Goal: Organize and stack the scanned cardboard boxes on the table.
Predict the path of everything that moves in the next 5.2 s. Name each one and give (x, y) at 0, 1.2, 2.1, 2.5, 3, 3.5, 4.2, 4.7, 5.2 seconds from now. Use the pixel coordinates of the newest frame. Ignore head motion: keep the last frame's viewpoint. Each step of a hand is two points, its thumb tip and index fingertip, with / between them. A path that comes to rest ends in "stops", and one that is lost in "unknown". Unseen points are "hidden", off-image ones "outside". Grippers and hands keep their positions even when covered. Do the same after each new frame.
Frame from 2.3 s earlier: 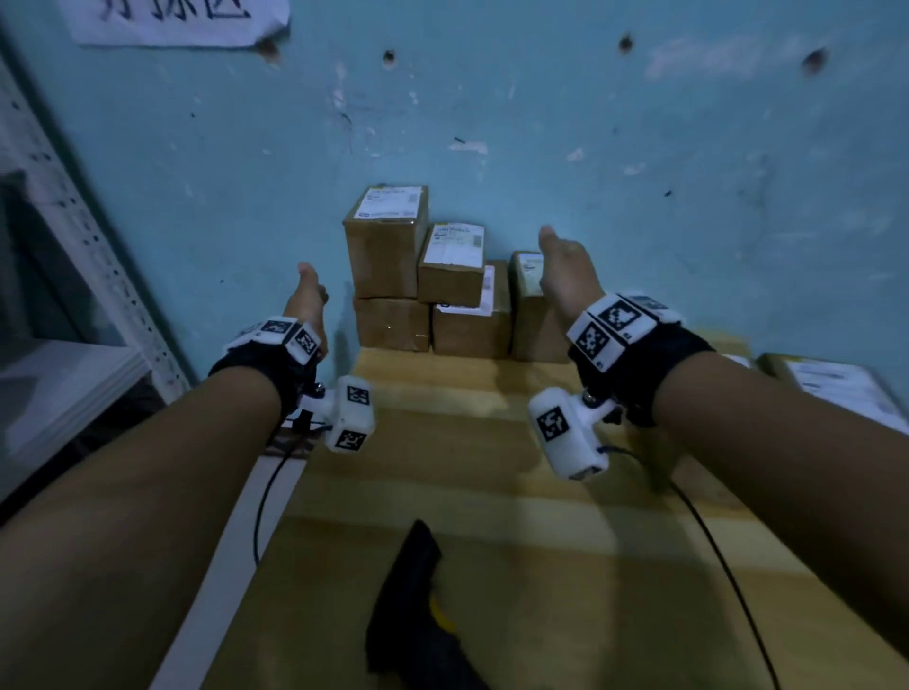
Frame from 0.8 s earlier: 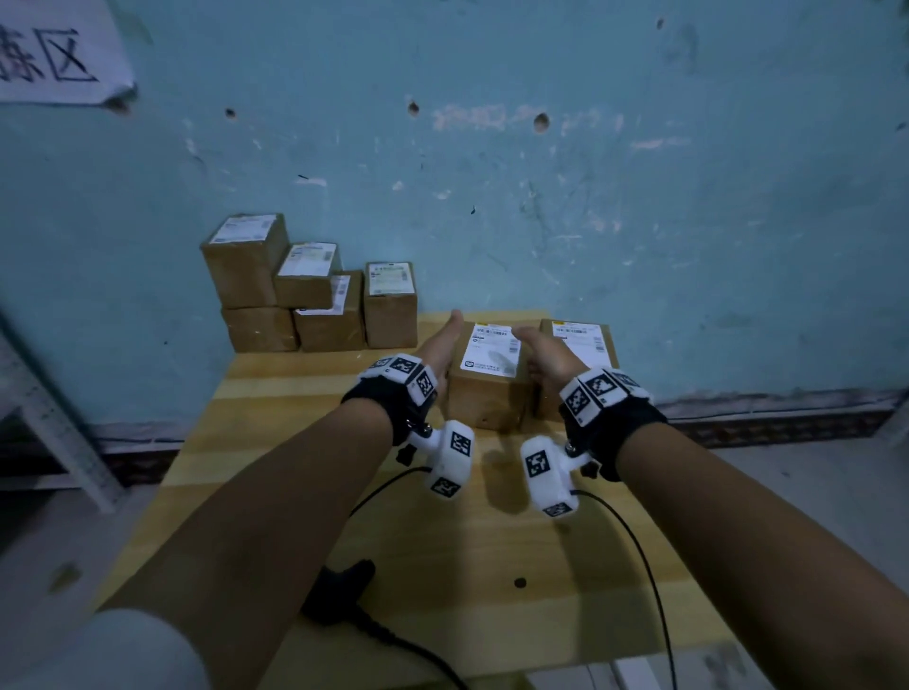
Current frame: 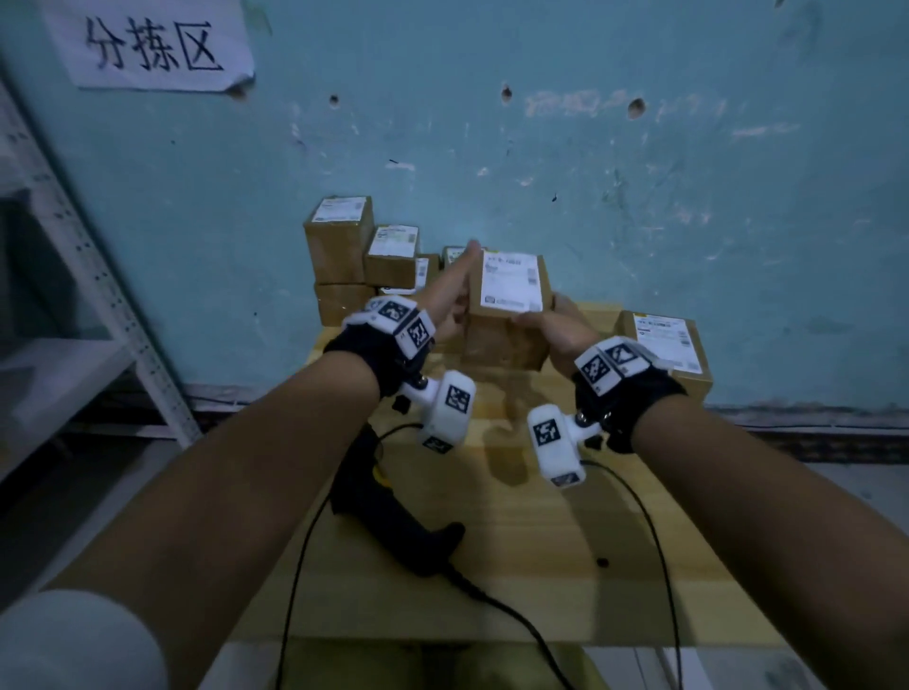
cardboard box with white label: (507, 309) (444, 239) stops
cardboard box with white label: (666, 356) (666, 356) (666, 356) (666, 356) (653, 366) (649, 343) (434, 183) (385, 161) (389, 172)
left hand: (480, 246)/(511, 282) (423, 214)/(431, 222) (545, 211)/(525, 210) (666, 280)/(629, 297) (651, 315)/(640, 350) (666, 293)/(626, 332) (411, 149)/(390, 154) (353, 144)/(339, 138) (366, 156)/(351, 151)
right hand: (510, 327)/(504, 311) (459, 245)/(470, 227) (583, 276)/(610, 246) (745, 309)/(754, 316) (677, 360)/(670, 366) (660, 337)/(672, 332) (458, 165)/(472, 170) (402, 158)/(417, 163) (410, 171)/(426, 171)

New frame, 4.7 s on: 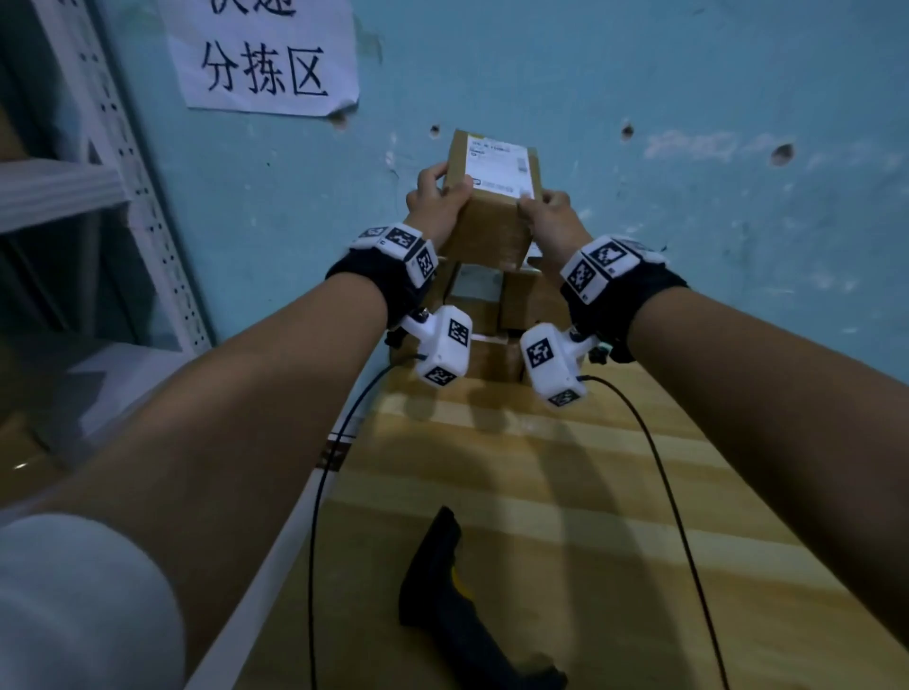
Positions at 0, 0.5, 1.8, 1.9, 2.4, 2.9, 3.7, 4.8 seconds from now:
cardboard box with white label: (530, 299) (530, 299) (530, 299) (530, 299) (530, 299) (530, 299) (559, 286) (565, 293)
cardboard box with white label: (491, 199) (489, 209) (500, 234) (498, 236) (492, 257) stops
left hand: (465, 181)/(446, 172) (470, 192)/(451, 185) (477, 217)/(459, 218) (475, 217)/(459, 219) (467, 238)/(462, 234) (391, 239)/(369, 239) (417, 249)/(403, 264) (461, 239)/(419, 240)
right hand: (517, 199)/(529, 203) (518, 211)/(531, 211) (529, 231)/(543, 230) (526, 231)/(540, 229) (515, 236)/(533, 238) (582, 240)/(610, 235) (567, 264)/(583, 288) (723, 280)/(753, 303)

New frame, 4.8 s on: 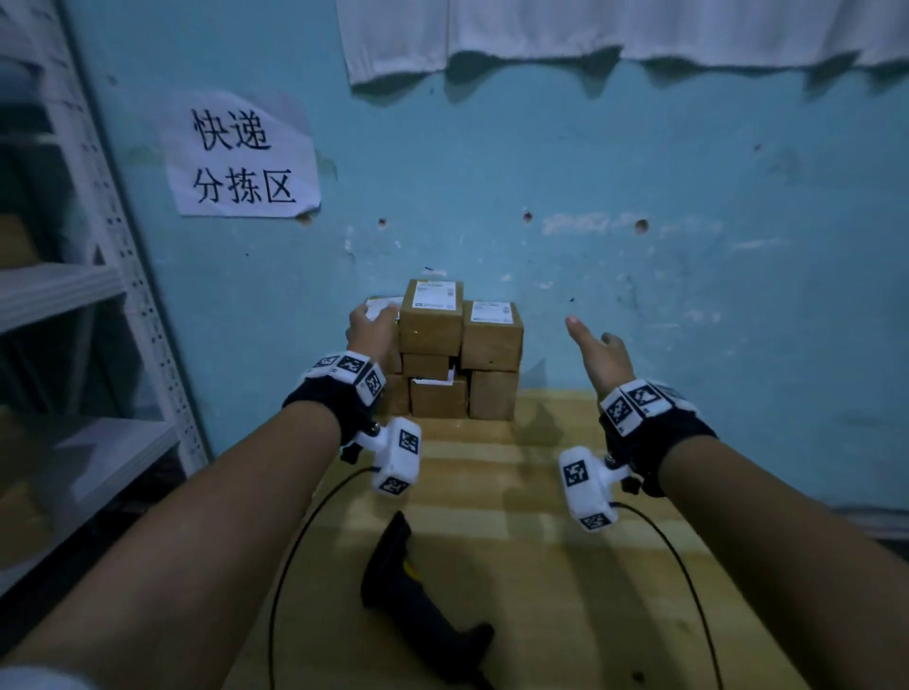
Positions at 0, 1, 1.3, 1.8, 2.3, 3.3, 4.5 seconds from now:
black and yellow barcode scanner: (412, 605) (416, 545) (415, 548) (432, 532) (535, 519) (589, 485) (590, 476)
left hand: (392, 305)/(365, 307) (400, 590)/(382, 562) (401, 586)/(385, 559) (452, 596)/(380, 539) (548, 573)/(496, 531) (598, 520)/(575, 492) (588, 513)/(575, 487)
right hand: (568, 319)/(604, 333) (406, 635)/(452, 585) (408, 663)/(444, 634) (427, 639)/(460, 638) (537, 598)/(568, 615) (593, 539)/(625, 544) (607, 536)/(618, 548)

